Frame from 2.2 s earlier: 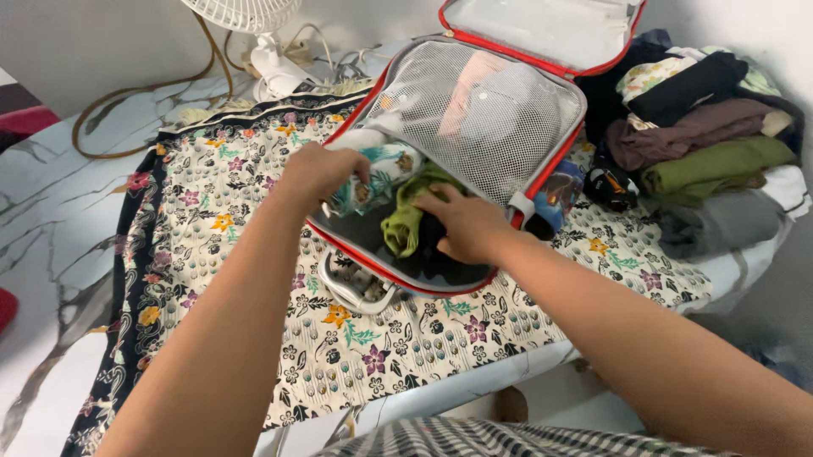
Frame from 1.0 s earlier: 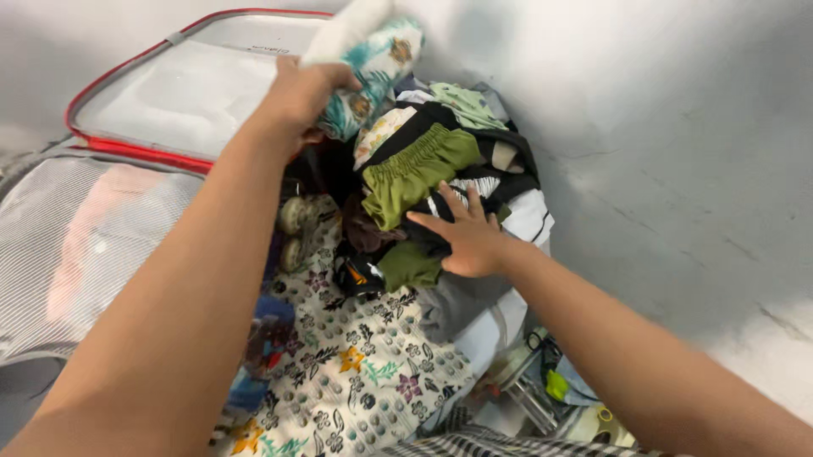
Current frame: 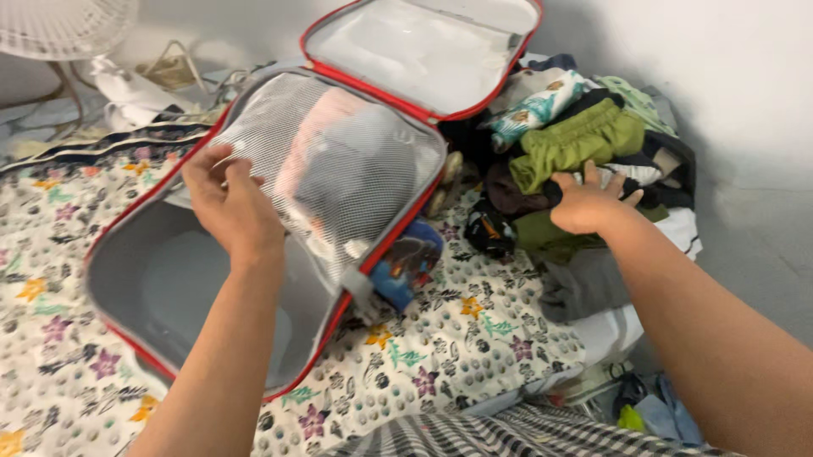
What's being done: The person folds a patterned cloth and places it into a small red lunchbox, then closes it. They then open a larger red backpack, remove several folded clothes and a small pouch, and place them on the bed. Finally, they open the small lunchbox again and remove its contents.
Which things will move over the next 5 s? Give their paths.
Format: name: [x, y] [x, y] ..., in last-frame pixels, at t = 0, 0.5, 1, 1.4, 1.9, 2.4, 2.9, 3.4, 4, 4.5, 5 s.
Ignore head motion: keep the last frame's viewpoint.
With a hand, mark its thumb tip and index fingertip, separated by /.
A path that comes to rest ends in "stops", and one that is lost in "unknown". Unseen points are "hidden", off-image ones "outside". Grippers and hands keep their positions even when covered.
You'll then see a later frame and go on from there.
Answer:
green shorts and black striped garment: [587, 152] [576, 173] stops
gray buttoned shirt and pink roll: [343, 159] [343, 159] [340, 161] [328, 159] [324, 170] [271, 234] [16, 215] [445, 182] [580, 117] [552, 132] [539, 140]
left hand: [240, 162]/[227, 150] [312, 228]/[298, 220] [331, 203]/[321, 208] [311, 197]/[316, 210] [320, 202]/[311, 203] [271, 233]/[269, 251] outside/[23, 203] [398, 164]/[415, 164] [560, 169]/[543, 179] [343, 138]/[344, 119] [305, 244]/[306, 261]
right hand: [558, 214]/[551, 171] [333, 251]/[340, 237] [333, 241]/[337, 222] [332, 215]/[339, 208] [334, 225]/[342, 216] [342, 215]/[354, 215] [298, 187]/[315, 195] [491, 185]/[467, 182] [579, 135]/[609, 90] [521, 167]/[543, 128] [343, 207]/[359, 177]

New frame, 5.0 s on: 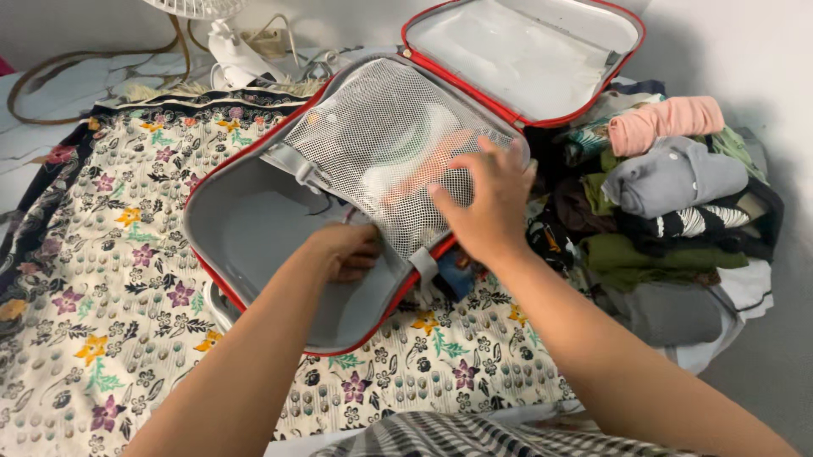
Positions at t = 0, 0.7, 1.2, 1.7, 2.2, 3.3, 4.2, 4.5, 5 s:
white leaf-print roll and charcoal garment: hidden [386, 207] [365, 235] [346, 240] [247, 86] [655, 102] [656, 136] stops
black cartoon-print and dark gray rolls: hidden hidden hidden hidden hidden hidden hidden [350, 169] [310, 183]
left hand: [380, 222]/[378, 239] [408, 197]/[419, 200] [355, 226]/[356, 232] [331, 238]/[328, 228] [228, 103]/[224, 74] [578, 169]/[584, 159] [347, 152]/[299, 143] [342, 134]/[323, 138] [295, 189]/[279, 183]
right hand: [433, 192]/[456, 164] [405, 224]/[417, 187] [416, 213]/[417, 180] [406, 224]/[414, 185] [401, 164]/[376, 197] [634, 161]/[687, 111] [356, 231]/[352, 213] [373, 197]/[355, 152] [380, 194]/[358, 142]

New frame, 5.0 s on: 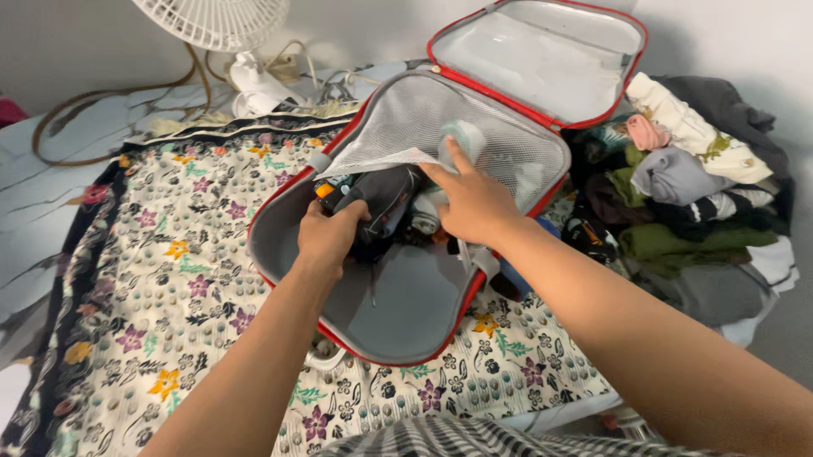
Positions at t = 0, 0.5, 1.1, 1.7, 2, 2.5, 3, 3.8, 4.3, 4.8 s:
black cartoon-print and dark gray rolls: [375, 206] [358, 244] [365, 242] [350, 185] [476, 123] outside [775, 81] [760, 71] [772, 79] [745, 88]
left hand: [365, 212]/[341, 207] [323, 204]/[278, 215] [361, 215]/[339, 225] [327, 176]/[297, 173] [514, 107]/[418, 88] outside [780, 122]/[739, 73] [800, 98]/[786, 74] [788, 75]/[784, 69] [660, 80]/[668, 63]
right hand: [449, 212]/[422, 161] [416, 211]/[425, 194] [371, 232]/[383, 245] [372, 209]/[348, 212] [529, 145]/[477, 136] outside [768, 125]/[787, 100] [765, 80]/[783, 63] outside [798, 57]/[783, 66]

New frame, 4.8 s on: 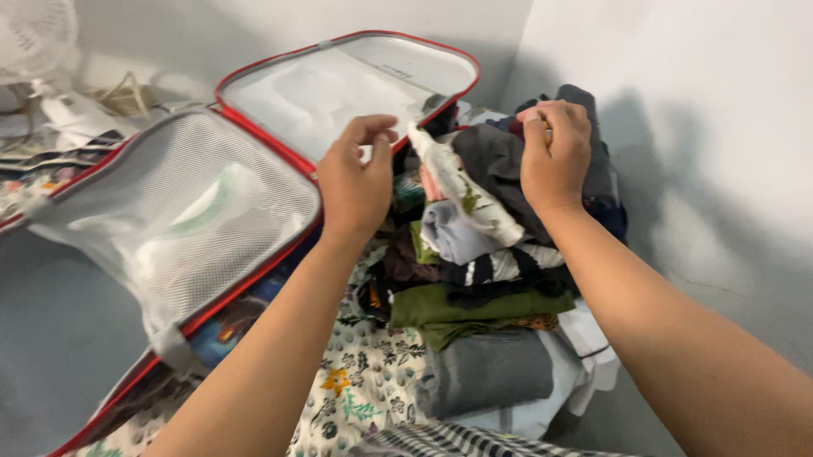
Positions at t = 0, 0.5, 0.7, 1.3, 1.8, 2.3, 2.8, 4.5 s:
black, plaid and cream clothes bundle: hidden hidden hidden [238, 281] [249, 269] [154, 320] [35, 341] [386, 59]
white rolled shirt with green print: [203, 216] [203, 216] [203, 216] [197, 217] [223, 207] [118, 258] [39, 275] [537, 129]
left hand: [381, 138]/[388, 122] [87, 290]/[116, 293] [113, 269]/[140, 243] [233, 258]/[219, 257] [230, 230]/[227, 240] [81, 285]/[89, 244] outside [328, 1]/[325, 11]
right hand: [530, 118]/[525, 125] [185, 260]/[200, 233] [163, 323]/[188, 298] [179, 279]/[203, 276] [154, 291]/[181, 289] [156, 290]/[193, 260] [77, 317]/[86, 251] [549, 103]/[553, 89]

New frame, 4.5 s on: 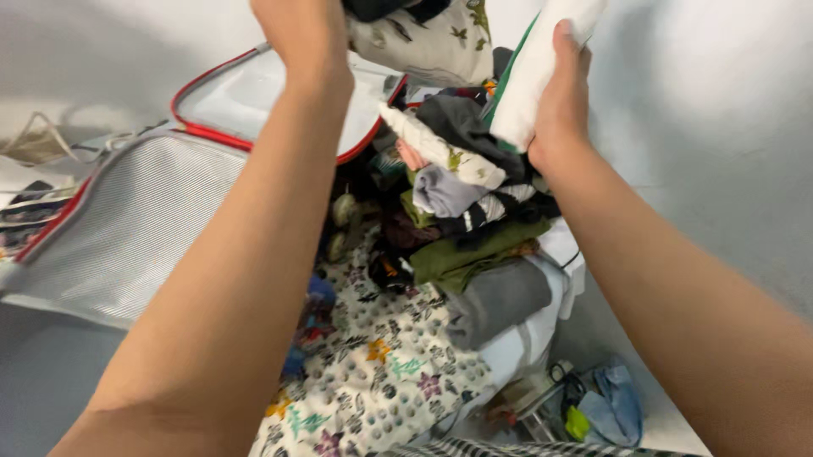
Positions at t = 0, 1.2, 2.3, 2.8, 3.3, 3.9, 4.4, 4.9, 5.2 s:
black, plaid and cream clothes bundle: [413, 28] [471, 122] stops
white rolled shirt with green print: [540, 70] [506, 69] [491, 90] stops
red suitcase backpack with gray lining: [108, 273] [108, 273] [108, 273] [192, 302] [189, 325] outside outside outside outside
left hand: outside [408, 119]/[387, 91] [340, 171]/[328, 152] [22, 334]/outside outside outside outside outside outside
right hand: [563, 37]/[550, 31] [513, 73]/[526, 55] [429, 148]/[427, 147] [359, 158]/[359, 164] [370, 165]/[372, 163] [97, 142]/[91, 125] outside outside outside

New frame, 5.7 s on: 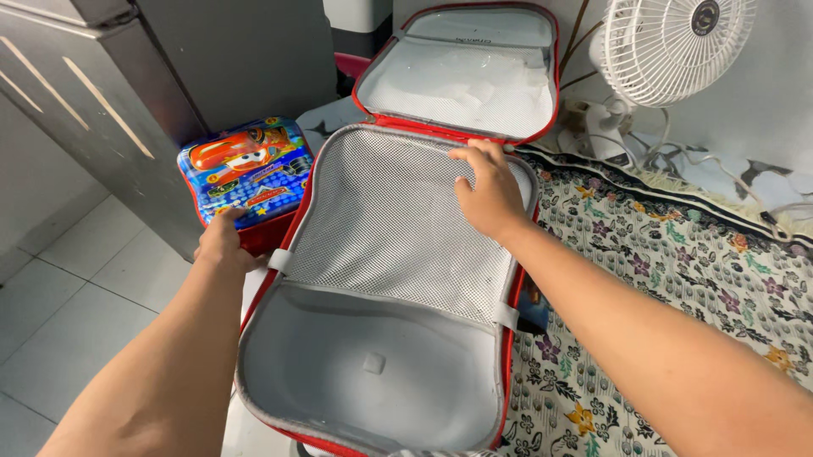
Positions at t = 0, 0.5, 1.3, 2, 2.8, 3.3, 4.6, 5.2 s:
small red and blue Cars lunchbox: [248, 178] [245, 174] [395, 89] outside [808, 368] [806, 367] outside outside
left hand: [239, 210]/[231, 222] [217, 189]/[197, 204] [381, 78]/[350, 57] [796, 320]/[794, 323] outside outside outside [802, 386]/[733, 370]
right hand: [460, 179]/[453, 153] [464, 195]/[454, 176] [657, 247]/[638, 231] outside outside outside outside outside

